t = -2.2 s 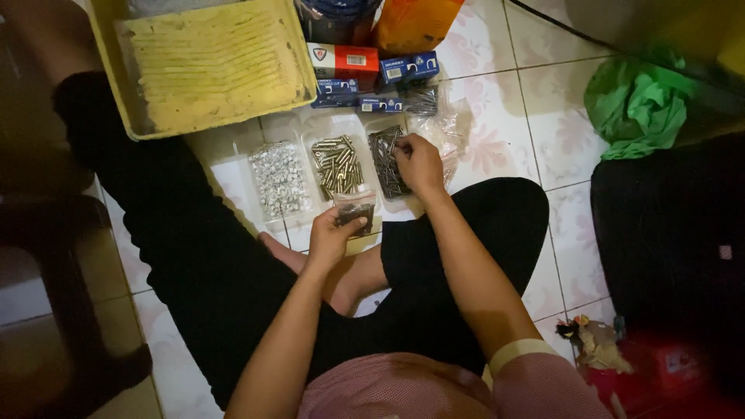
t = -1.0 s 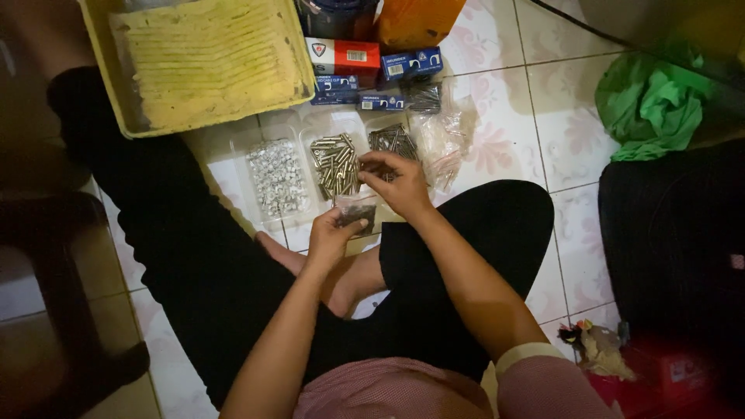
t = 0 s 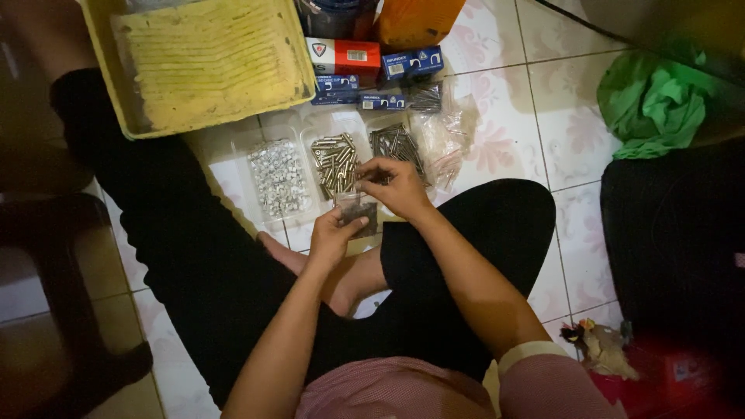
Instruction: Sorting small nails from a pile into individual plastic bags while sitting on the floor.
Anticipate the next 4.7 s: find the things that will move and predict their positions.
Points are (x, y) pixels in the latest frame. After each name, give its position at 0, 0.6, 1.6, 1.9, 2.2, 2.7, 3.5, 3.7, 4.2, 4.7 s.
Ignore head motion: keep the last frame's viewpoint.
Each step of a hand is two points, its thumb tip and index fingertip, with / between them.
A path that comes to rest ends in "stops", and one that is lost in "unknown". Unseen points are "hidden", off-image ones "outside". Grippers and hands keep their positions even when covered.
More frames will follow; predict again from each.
right hand: (357, 183)/(356, 172) (355, 196)/(354, 189) (350, 209)/(355, 202) (350, 211)/(353, 202) (351, 212)/(354, 205) (353, 210)/(361, 200) (356, 210)/(364, 202) (355, 205)/(368, 199) (354, 201)/(363, 195) (355, 207)/(357, 203)

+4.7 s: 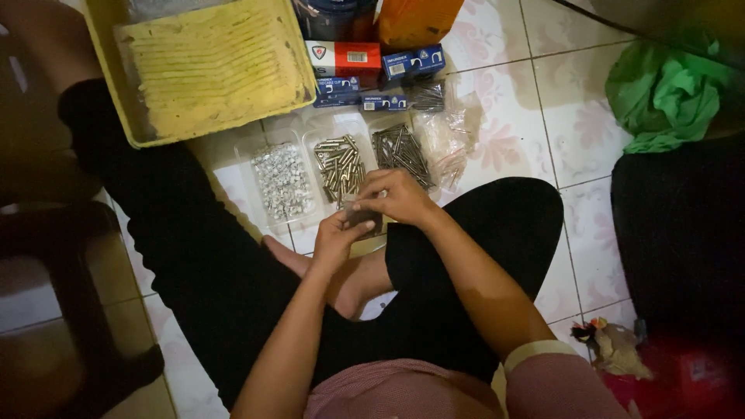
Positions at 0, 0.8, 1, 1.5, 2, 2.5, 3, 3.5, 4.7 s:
right hand: (357, 209)/(359, 205) (395, 176)/(405, 158) (403, 169)/(408, 162) (406, 168)/(407, 169) (403, 163)/(398, 158) (394, 160)/(390, 146) (399, 172)/(397, 163) (416, 174)/(416, 177) (404, 174)/(411, 174)

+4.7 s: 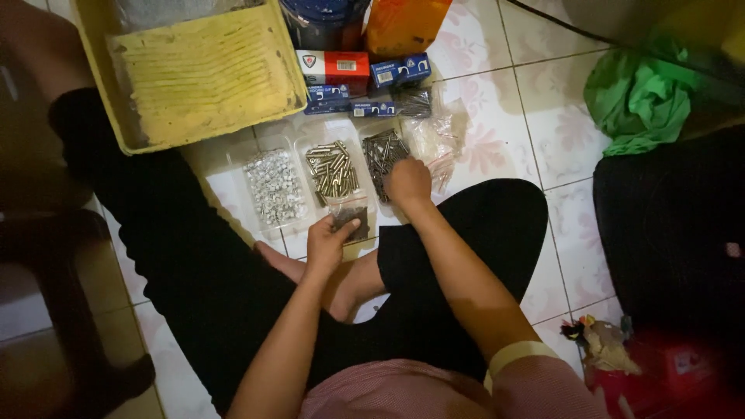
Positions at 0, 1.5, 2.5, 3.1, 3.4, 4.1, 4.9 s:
right hand: (394, 178)/(401, 178) (352, 190)/(348, 171) (354, 192)/(351, 179) (353, 193)/(354, 183) (353, 198)/(354, 189) (348, 201)/(348, 196) (345, 218)/(345, 208)

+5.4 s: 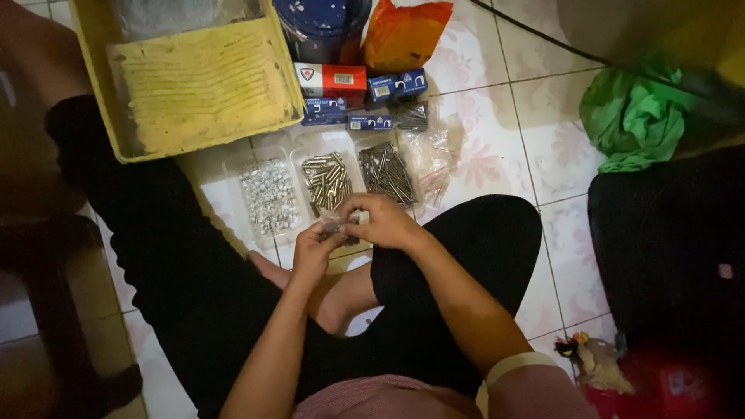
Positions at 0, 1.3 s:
small clear zip bag of nails: (339, 229) (351, 220)
left hand: (349, 231)/(346, 225) (362, 226)/(363, 214)
right hand: (344, 231)/(345, 223) (357, 212)/(364, 210)

